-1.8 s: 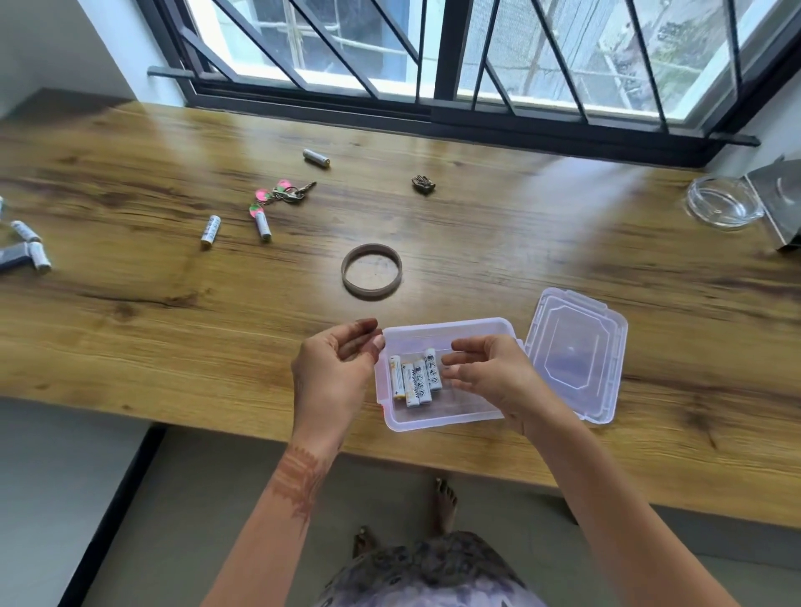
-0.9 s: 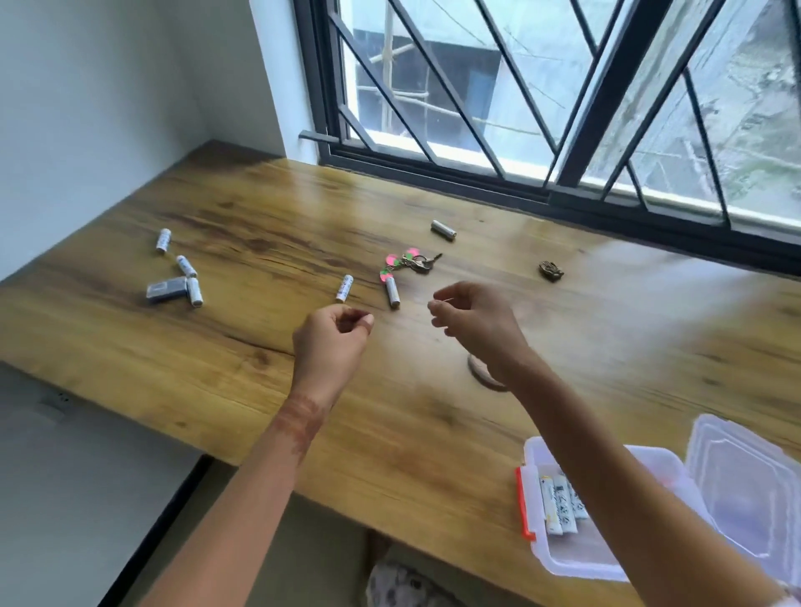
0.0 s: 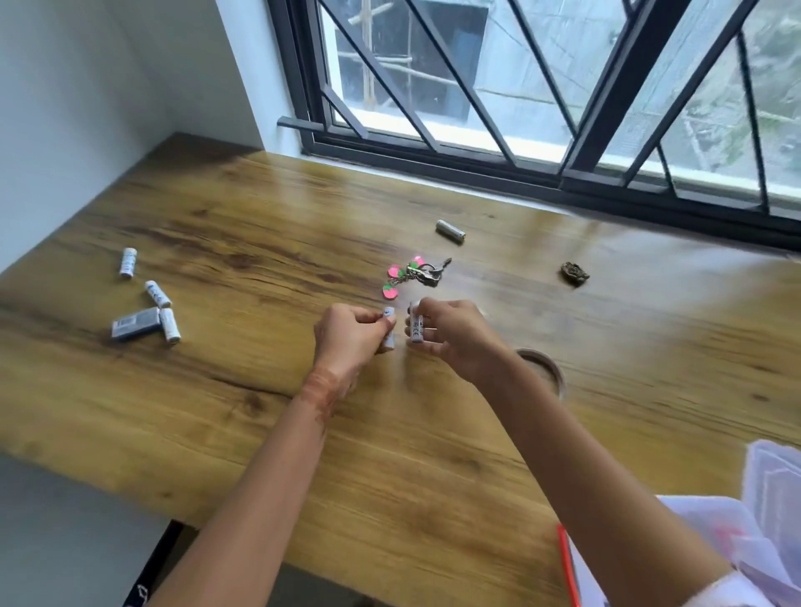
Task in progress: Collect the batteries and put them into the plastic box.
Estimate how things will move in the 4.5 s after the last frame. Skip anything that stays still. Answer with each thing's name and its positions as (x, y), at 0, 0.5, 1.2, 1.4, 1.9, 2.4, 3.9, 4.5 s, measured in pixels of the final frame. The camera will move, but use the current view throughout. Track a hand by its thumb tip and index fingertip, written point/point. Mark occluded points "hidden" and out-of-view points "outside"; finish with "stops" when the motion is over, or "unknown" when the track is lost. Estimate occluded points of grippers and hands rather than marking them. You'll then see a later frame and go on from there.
white AA battery: (389, 328) (565, 453) (649, 550) stops
white AA battery: (417, 323) (594, 462) (676, 558) (664, 552) (673, 558) stops
white AA battery: (451, 232) (451, 232) (451, 232) (451, 232) (451, 232) (451, 232) (318, 270) (304, 337)
white AA battery: (170, 325) (170, 325) (170, 325) (170, 325) (170, 325) (170, 325) (171, 313) (256, 325)
clear plastic box with red latches: (663, 557) (663, 557) (648, 559) stops
left hand: (393, 317)/(389, 322) (577, 438)/(559, 436) (603, 535)/(583, 462) (608, 541)/(583, 465) (592, 490)/(552, 422) (439, 319)/(420, 291) (188, 310)/(169, 315) (259, 322)/(260, 303)
right hand: (412, 309)/(406, 315) (574, 432)/(560, 431) (648, 535)/(655, 532) (656, 540)/(668, 512) (656, 472)/(661, 453) (485, 253)/(487, 249) (310, 268)/(315, 257) (294, 329)/(295, 323)

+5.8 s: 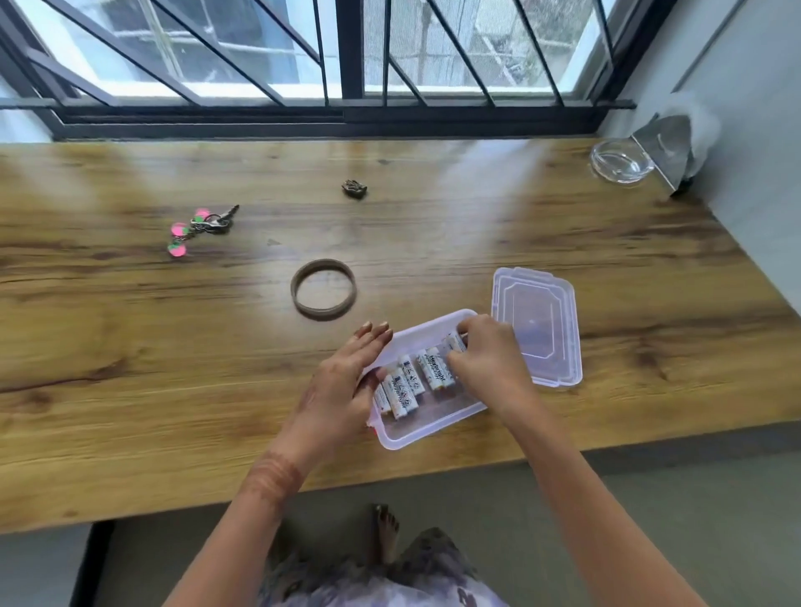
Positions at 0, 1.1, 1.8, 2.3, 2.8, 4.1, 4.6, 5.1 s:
white AA battery: outside outside outside outside outside (433, 392) (434, 397) (439, 405)
white AA battery: outside outside outside outside outside (415, 408) (408, 424) (408, 424)
clear plastic box with red latches: (428, 379) (477, 383) (477, 383) (477, 383) (477, 383) (438, 373) stops
left hand: (384, 365)/(388, 317) (192, 304)/(186, 266) outside outside outside (362, 355)/(370, 325) stops
right hand: (456, 351)/(456, 345) (235, 256)/(237, 242) outside outside outside (421, 407)/(398, 397) (440, 405)/(413, 385) (446, 386)/(426, 387)

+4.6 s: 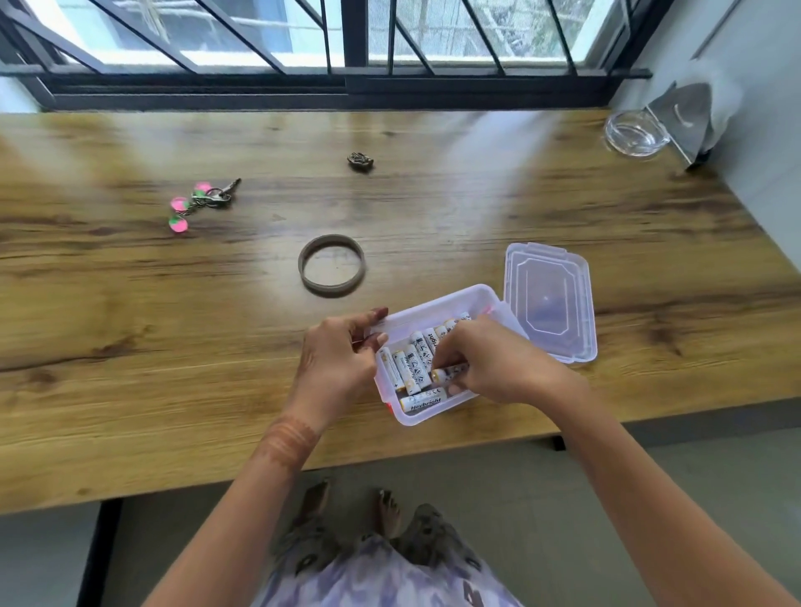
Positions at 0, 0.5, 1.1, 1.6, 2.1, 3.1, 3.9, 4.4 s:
clear plastic box with red latches: (444, 354) (442, 354) (443, 350) (442, 352) (437, 355) (439, 351) (436, 332) (429, 326)
clear plastic lid: (551, 303) (551, 303) (551, 303) (549, 297) (482, 302) (439, 358) (412, 341) (417, 344)
left hand: (377, 329)/(379, 300) (377, 329)/(377, 300) (378, 330)/(378, 301) (378, 330)/(378, 301) (366, 327)/(366, 321) (389, 354)/(379, 336) (399, 373)/(358, 314) (394, 368)/(353, 300)
right hand: (454, 381)/(427, 361) (461, 362)/(440, 363) (513, 283)/(593, 274) (546, 287)/(582, 282) (498, 326)/(486, 306) (477, 340)/(486, 303) (466, 333)/(478, 308) (465, 333)/(473, 304)

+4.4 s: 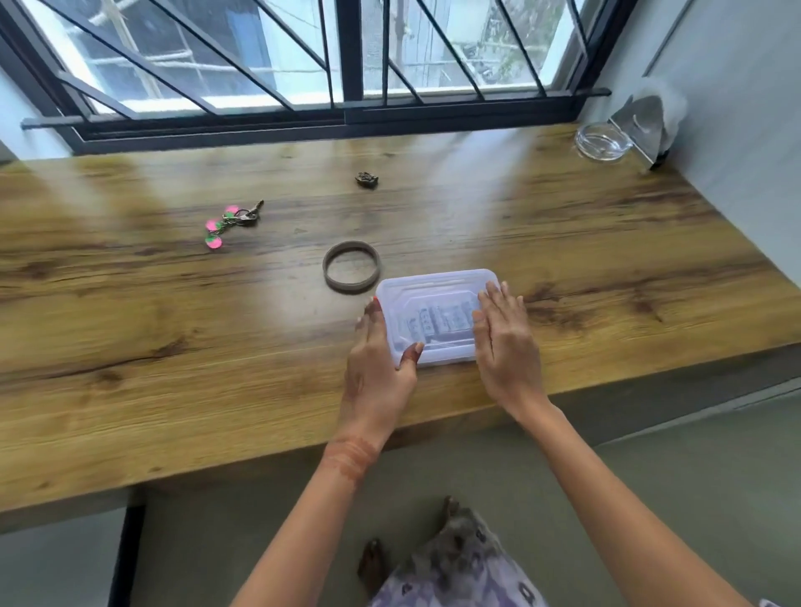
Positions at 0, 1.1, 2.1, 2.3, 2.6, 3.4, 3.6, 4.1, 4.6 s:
clear plastic box with red latches: (438, 320) (483, 311) (482, 311) (464, 313) (455, 310) (671, 174) (715, 167) (715, 178) (725, 173)
clear plastic lid: (438, 315) (492, 304) (490, 304) (471, 306) (462, 302) (688, 159) (732, 153) (730, 167) (739, 162)
left hand: (419, 341)/(379, 287) (481, 305)/(434, 260) (446, 287)/(392, 257) (389, 310)/(368, 303) (397, 315)/(387, 298) (597, 161)/(609, 156) (641, 155)/(662, 153) (666, 153)/(673, 152) (678, 150)/(670, 147)
right hand: (476, 308)/(479, 286) (519, 330)/(514, 302) (511, 320)/(514, 287) (500, 318)/(511, 283) (493, 320)/(513, 279) (718, 191)/(738, 173) (749, 194)/(769, 174) (716, 214)/(746, 205) (716, 203)/(749, 203)

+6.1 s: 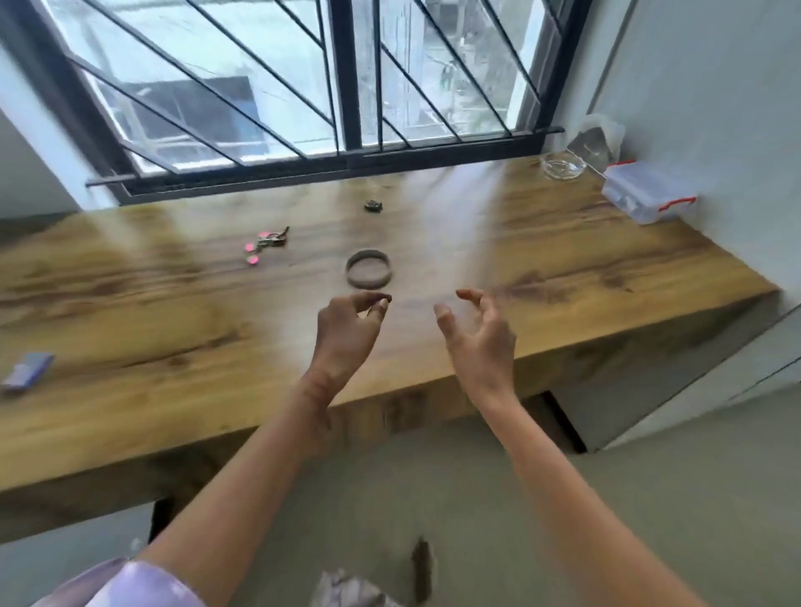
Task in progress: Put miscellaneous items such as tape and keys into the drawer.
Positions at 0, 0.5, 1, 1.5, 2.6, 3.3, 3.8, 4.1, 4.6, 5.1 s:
wooden drawer: (188, 469) (188, 469) (182, 475) (190, 481) (176, 479) (183, 484) (175, 524) (170, 537) (170, 548) (173, 586)
left hand: (383, 298)/(387, 291) (151, 507)/(205, 503) (77, 517)/(155, 491) (66, 544)/(163, 516) (126, 535)/(94, 484) outside/(87, 568) outside outside outside outside
right hand: (436, 303)/(454, 290) (314, 464)/(300, 485) (327, 454)/(282, 470) (329, 466)/(285, 482) (193, 541)/(233, 459) outside/(235, 532) outside outside outside outside/(205, 594)

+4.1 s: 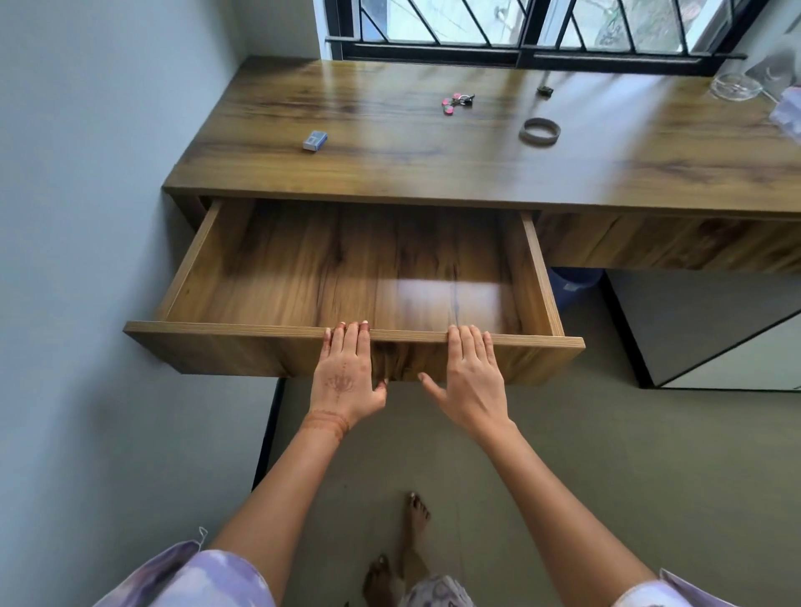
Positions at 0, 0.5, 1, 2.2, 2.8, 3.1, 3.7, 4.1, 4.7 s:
wooden drawer: (357, 290) (358, 295) (354, 320) stops
small blue-grey case: (314, 140) (314, 140) (314, 140) (323, 140) (379, 225) (413, 282) hidden hidden (419, 274)
brown tape roll: (539, 130) (539, 130) (539, 130) (533, 130) (477, 179) (466, 268) (456, 299) (453, 297) (459, 274)
left hand: (389, 370)/(366, 312) (391, 378)/(364, 328) (392, 272)/(362, 237) (322, 145)/(321, 140) (389, 239)/(384, 224) (423, 282)/(415, 275) (431, 296)/(418, 284) (424, 277)/(413, 272) (447, 128)/(441, 125)
right hand: (424, 376)/(459, 332) (421, 382)/(455, 334) (424, 272)/(459, 239) (517, 131)/(523, 130) (458, 199)/(462, 188) (449, 278)/(453, 274) (442, 310)/(448, 286) (441, 300)/(462, 268) (488, 135)/(510, 110)

